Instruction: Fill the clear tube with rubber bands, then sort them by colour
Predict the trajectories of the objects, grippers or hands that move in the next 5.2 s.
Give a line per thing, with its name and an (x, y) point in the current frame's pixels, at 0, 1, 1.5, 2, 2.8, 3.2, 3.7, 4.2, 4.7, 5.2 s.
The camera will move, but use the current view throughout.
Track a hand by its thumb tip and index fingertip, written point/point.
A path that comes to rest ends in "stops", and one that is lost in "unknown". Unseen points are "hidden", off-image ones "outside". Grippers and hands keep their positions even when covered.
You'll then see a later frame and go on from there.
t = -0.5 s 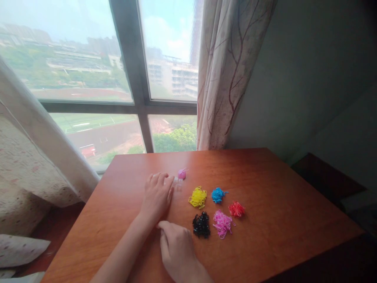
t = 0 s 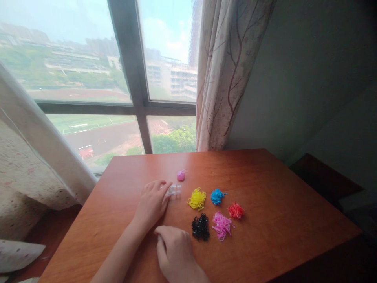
clear plastic tube: (168, 190) (166, 198) (170, 197) (172, 199) (173, 201) (173, 200) (175, 201) (174, 202) (182, 209) (185, 221)
bunch of black rubber bands: (200, 227) (200, 227) (200, 227) (200, 227) (200, 227) (196, 220) (200, 217) (205, 213) (210, 209) (208, 205)
left hand: (167, 194)/(172, 184) (168, 200)/(169, 188) (172, 202)/(174, 189) (172, 204)/(176, 192) (173, 206)/(177, 194) (174, 206)/(178, 194) (175, 207)/(179, 195) (175, 207)/(179, 195) (181, 216)/(186, 203) (187, 229)/(191, 220)
right hand: (163, 242)/(153, 237) (162, 241)/(155, 242) (167, 237)/(158, 232) (205, 217)/(202, 206) (194, 225)/(198, 216) (197, 223)/(198, 217) (193, 219)/(194, 219) (199, 213)/(199, 217) (211, 193)/(209, 200) (210, 190)/(207, 198)

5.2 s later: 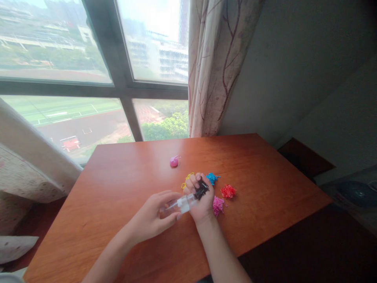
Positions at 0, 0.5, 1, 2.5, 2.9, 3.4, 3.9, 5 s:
left hand: (181, 212)/(185, 204) (182, 211)/(188, 201) (180, 209)/(183, 201) (183, 209)/(188, 198) (183, 206)/(188, 196) (182, 208)/(184, 205) (183, 209)/(187, 201) (183, 204)/(184, 198)
right hand: (203, 174)/(200, 182) (204, 174)/(202, 181) (202, 170)/(200, 176) (205, 170)/(202, 175) (207, 169)/(202, 177) (207, 169)/(200, 179) (207, 170)/(201, 182) (194, 185)/(199, 182)

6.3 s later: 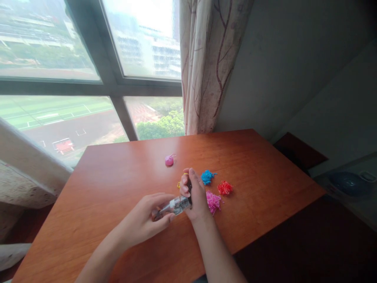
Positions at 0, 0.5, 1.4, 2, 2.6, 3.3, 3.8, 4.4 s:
clear plastic tube: (173, 207) (175, 203) (174, 202) (171, 207) (173, 201) (173, 203) (175, 202) (174, 199)
bunch of black rubber bands: (188, 194) (191, 190) (189, 191) (188, 197) (187, 194) (187, 195) (181, 199) (176, 198)
left hand: (173, 215)/(177, 212) (179, 208)/(182, 202) (177, 207)/(181, 200) (175, 213)/(175, 216) (176, 207)/(180, 198) (176, 209)/(179, 205) (179, 208)/(182, 199) (178, 205)/(181, 193)
right hand: (191, 169)/(186, 172) (194, 175)/(193, 168) (200, 169)/(190, 171) (201, 169)/(193, 171) (191, 181)/(193, 171) (196, 172)/(193, 173) (194, 176)/(197, 164) (187, 187)/(190, 173)

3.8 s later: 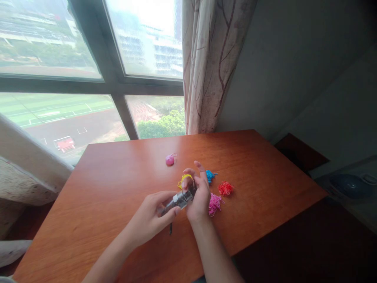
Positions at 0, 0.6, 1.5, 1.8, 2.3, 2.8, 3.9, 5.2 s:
clear plastic tube: (176, 202) (174, 199) (175, 206) (177, 206) (176, 207) (176, 204) (165, 186) (166, 186)
bunch of black rubber bands: (181, 199) (177, 198) (171, 208) (172, 209) (171, 210) (170, 207) (159, 194) (159, 195)
left hand: (179, 208)/(183, 198) (179, 204)/(182, 193) (178, 212)/(182, 206) (180, 213)/(185, 199) (182, 214)/(185, 208) (179, 210)/(185, 197) (169, 192)/(169, 180) (168, 194)/(169, 181)
right hand: (195, 176)/(198, 164) (188, 186)/(191, 172) (207, 167)/(198, 170) (204, 170)/(184, 173) (193, 168)/(171, 170) (210, 155)/(196, 158) (201, 222)/(191, 215) (182, 224)/(175, 225)

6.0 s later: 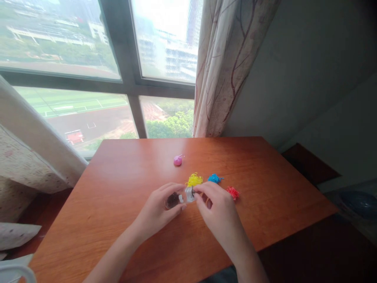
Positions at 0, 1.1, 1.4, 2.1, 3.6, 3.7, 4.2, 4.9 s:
bunch of pink rubber bands: (219, 205) (219, 205) (219, 205) (219, 205) (219, 205) (219, 205) (226, 203) (236, 199)
left hand: (181, 205)/(187, 191) (182, 197)/(186, 181) (182, 199)/(187, 183) (183, 201)/(187, 185) (184, 203)/(187, 186) (184, 203)/(187, 186) (184, 206)/(188, 188) (186, 206)/(190, 189)
right hand: (199, 195)/(191, 195) (212, 207)/(215, 194) (231, 208)/(226, 200) (230, 208)/(225, 200) (204, 207)/(211, 193) (203, 206)/(211, 193) (206, 199)/(209, 204) (234, 183)/(234, 198)

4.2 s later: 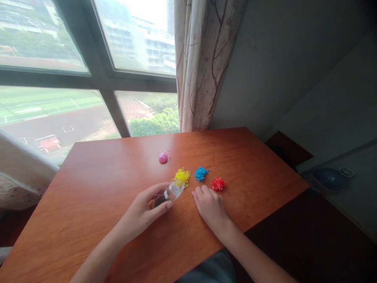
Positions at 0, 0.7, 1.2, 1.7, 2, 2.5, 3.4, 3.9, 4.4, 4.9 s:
clear plastic tube: (168, 194) (170, 196) (178, 203) (181, 205) (179, 204) (178, 204) (177, 204) (177, 202) stops
bunch of black rubber bands: (160, 201) (160, 203) (168, 210) (169, 213) (167, 212) (166, 212) (167, 212) (167, 211) stops
bunch of pink rubber bands: (209, 195) (219, 190) (203, 177) (204, 178) (205, 178) (201, 181) (197, 182) (195, 184) (193, 187) (192, 188)
left hand: (171, 203)/(175, 185) (173, 203)/(177, 186) (181, 210)/(184, 196) (183, 212)/(186, 203) (181, 210)/(183, 201) (180, 210)/(183, 201) (181, 209)/(183, 201) (180, 207)/(182, 200) (178, 205)/(181, 194) (178, 206)/(180, 194)
right hand: (195, 193)/(198, 198) (220, 174)/(221, 189) (203, 165)/(203, 172) (203, 165)/(201, 173) (204, 166)/(204, 173) (201, 166)/(199, 165) (201, 165)/(196, 177) (205, 168)/(195, 178) (192, 177)/(194, 172) (192, 177)/(193, 175)

